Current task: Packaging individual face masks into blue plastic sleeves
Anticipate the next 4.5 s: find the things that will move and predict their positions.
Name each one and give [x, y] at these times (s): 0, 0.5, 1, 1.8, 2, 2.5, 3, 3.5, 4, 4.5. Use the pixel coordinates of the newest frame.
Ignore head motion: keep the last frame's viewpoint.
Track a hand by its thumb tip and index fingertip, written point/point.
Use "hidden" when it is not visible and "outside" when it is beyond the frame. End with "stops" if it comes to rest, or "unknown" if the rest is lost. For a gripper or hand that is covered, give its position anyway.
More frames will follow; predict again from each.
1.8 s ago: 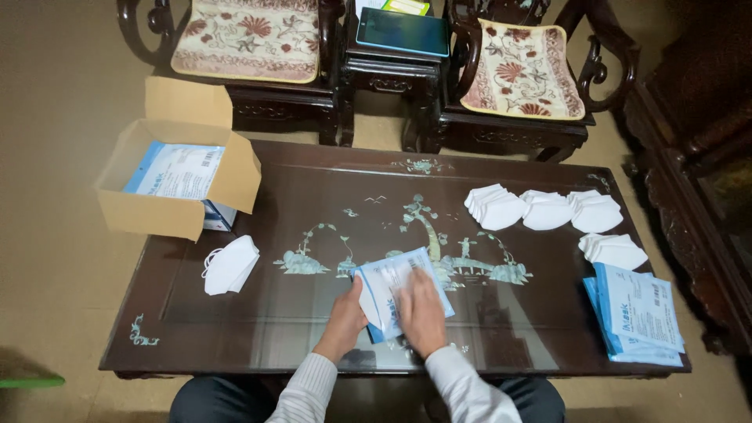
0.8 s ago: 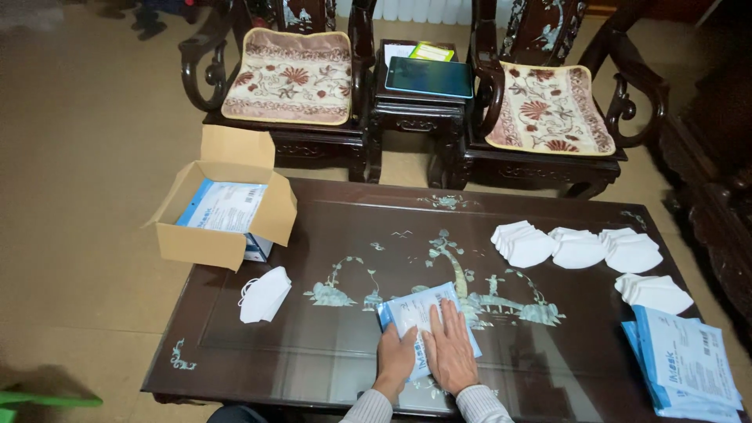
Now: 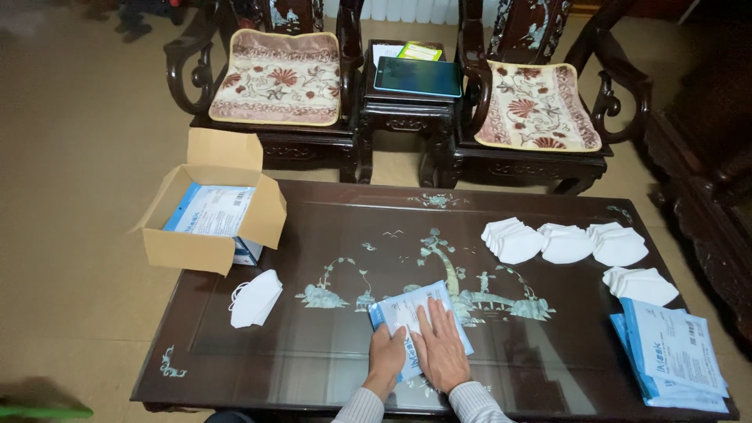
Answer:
blue plastic mask sleeve: [419, 329] [418, 330] [506, 317] [514, 318] stops
white folded face mask: [255, 298] [255, 298] [255, 298] [255, 296] [256, 295] [371, 317] [404, 315] [396, 310] [398, 314] [396, 333]
left hand: [401, 328]/[404, 327] [372, 323]/[369, 318] [367, 327]/[366, 320] [254, 313]/[232, 306] [254, 314]/[230, 302] [351, 324]/[348, 326] [389, 325]/[391, 323] [395, 321]/[394, 322] [394, 326]/[395, 324] [376, 311]/[389, 311]
right hand: [413, 335]/[419, 306] [405, 335]/[418, 307] [493, 320]/[505, 300] [503, 316]/[516, 302] [502, 318]/[516, 301] [501, 320]/[516, 303] [488, 319]/[509, 301] [404, 320]/[403, 324] [406, 325]/[404, 325] [408, 324]/[409, 319]

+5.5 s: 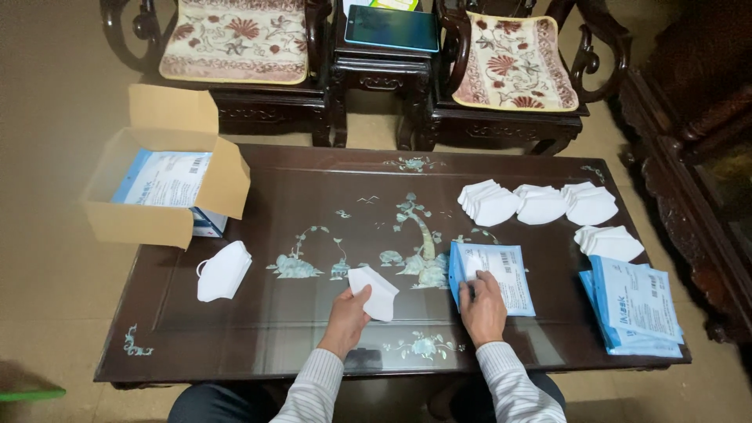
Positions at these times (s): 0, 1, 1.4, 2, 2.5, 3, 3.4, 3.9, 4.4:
blue plastic mask sleeve: [491, 278] [397, 294] [399, 295] [400, 295] [399, 294] [399, 294] [397, 295] [482, 282] [498, 281]
left hand: [370, 287]/[373, 284] [359, 282]/[371, 295] [377, 282]/[392, 280] [387, 294]/[385, 295] [382, 293]/[384, 289] [379, 294]/[375, 307] [342, 289]/[338, 286] [335, 293]/[335, 289] [306, 282]/[307, 279]
right hand: [462, 284]/[469, 283] [375, 309]/[383, 298] [399, 292]/[408, 265] [397, 294]/[405, 266] [393, 297]/[399, 269] [390, 298]/[394, 271] [382, 299]/[393, 270] [470, 285]/[481, 263] [488, 280]/[496, 263]

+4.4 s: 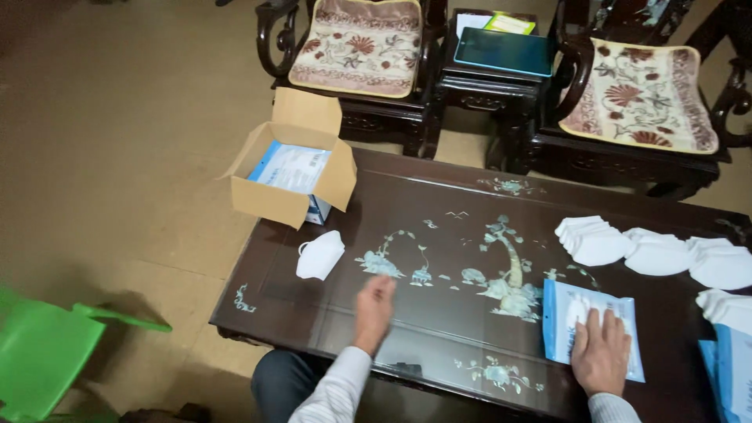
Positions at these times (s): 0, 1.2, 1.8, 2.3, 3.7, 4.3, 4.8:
blue plastic mask sleeve: [592, 330] [589, 332] [592, 329] [592, 329] [592, 329] [591, 328] [485, 310]
white folded face mask: [320, 255] [448, 297] [456, 297] [450, 293] [450, 307] stops
left hand: [390, 284]/[391, 281] [431, 298]/[430, 297] [440, 300]/[443, 296] [450, 303]/[447, 306] [448, 303]/[448, 301] [448, 306]/[451, 302] [449, 310]/[449, 316]
right hand: [580, 326]/[592, 310] [576, 330]/[591, 313] [479, 304]/[479, 294] [457, 308]/[456, 306] [513, 305]/[518, 298] [552, 323]/[559, 326] [462, 317]/[467, 317]

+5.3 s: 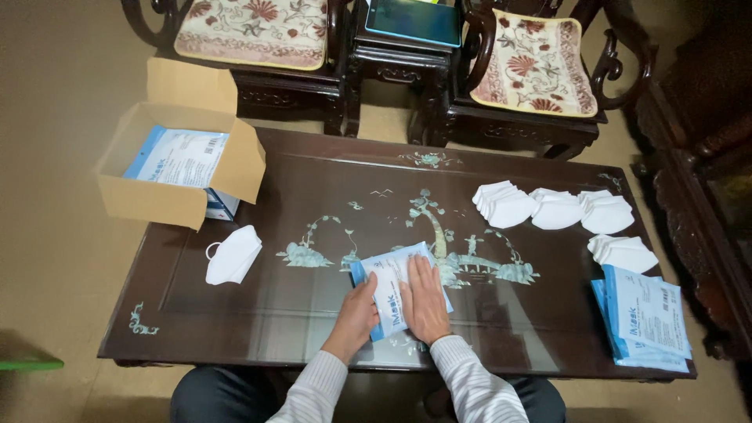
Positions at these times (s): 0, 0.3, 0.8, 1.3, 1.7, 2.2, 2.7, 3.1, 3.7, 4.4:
blue plastic mask sleeve: [401, 290] [402, 290] [403, 288] [403, 289] [401, 291] [478, 286] [512, 291] stops
white folded face mask: [234, 255] [234, 255] [234, 255] [234, 255] [234, 255] [234, 255] [234, 255] [237, 251] [340, 271] [387, 279]
left hand: [377, 275]/[390, 278] [393, 284]/[392, 284] [388, 284]/[390, 279] [388, 284]/[389, 293] [373, 285]/[367, 294] [338, 288]/[335, 282] [280, 270]/[277, 263] [237, 269]/[207, 259] [318, 280]/[315, 285] [369, 284]/[373, 278]
right hand: [403, 286]/[411, 259] [403, 289]/[410, 260] [399, 290]/[404, 262] [397, 292]/[402, 262] [388, 295]/[397, 265] [464, 287]/[480, 266] [505, 288]/[514, 272] [503, 286]/[514, 269] [502, 291]/[513, 273] [430, 279]/[433, 260]

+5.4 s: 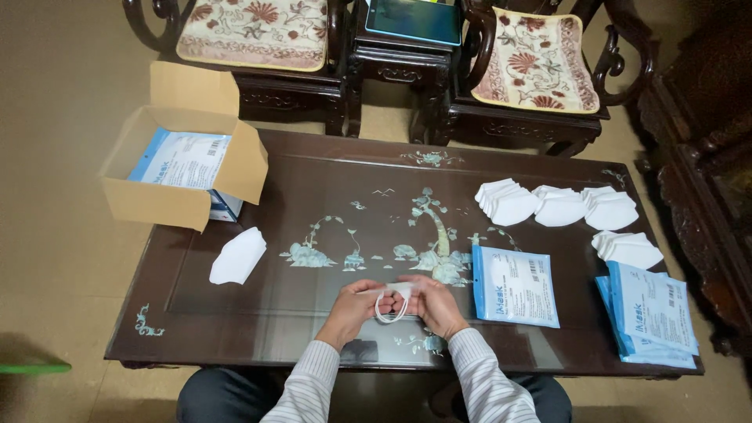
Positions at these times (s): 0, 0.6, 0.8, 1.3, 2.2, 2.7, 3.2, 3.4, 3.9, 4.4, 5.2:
blue plastic mask sleeve: [515, 287] [515, 287] [515, 287] [517, 285] [409, 289] [407, 290] [409, 290] [408, 291] [409, 290] [409, 290] [516, 282]
left hand: [385, 294]/[385, 287] [384, 278]/[383, 277] [383, 282]/[385, 279] [387, 283]/[391, 281] [375, 280]/[382, 284] [401, 275]/[406, 276] [395, 285]/[393, 293] [393, 284]/[394, 284] [394, 285]/[378, 299] [375, 278]/[375, 287] [350, 278]/[349, 271]
right hand: [406, 282]/[398, 281] [409, 278]/[410, 275] [467, 273]/[475, 261] [491, 287]/[497, 286] [387, 302]/[393, 301] [411, 289]/[420, 261] [408, 291]/[416, 262] [407, 292]/[414, 263] [405, 293]/[412, 262] [398, 293]/[409, 262] [510, 284]/[517, 264]

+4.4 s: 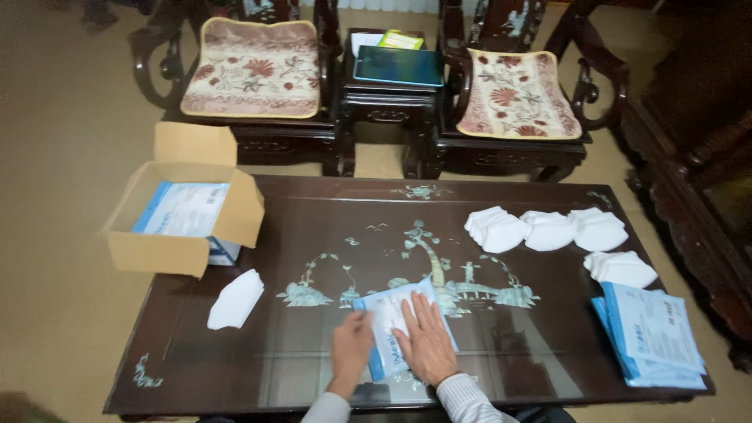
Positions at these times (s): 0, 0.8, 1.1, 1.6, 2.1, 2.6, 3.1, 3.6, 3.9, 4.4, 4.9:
blue plastic mask sleeve: [405, 328] [514, 312] stops
white folded face mask: [236, 300] [236, 300] [236, 297] [238, 298] [337, 314] [383, 310] [380, 306] [380, 307] [381, 333] [383, 320] [385, 321]
left hand: [371, 317]/[372, 326] [347, 319]/[346, 311] [256, 306]/[243, 299] [240, 316]/[216, 309] [320, 320]/[318, 315] [371, 316]/[376, 316] [381, 320]/[383, 320] [380, 328]/[383, 323] [378, 334]/[381, 322] [382, 315]/[384, 315] [384, 318]/[385, 315]
right hand: [394, 331]/[404, 299] [508, 315]/[513, 294] [504, 311]/[513, 292] [503, 310]/[513, 292] [500, 315]/[516, 293] [396, 319]/[397, 329] [390, 321]/[387, 324] [396, 326]/[389, 326] [395, 328]/[394, 322] [400, 318]/[401, 315] [476, 309]/[494, 299]

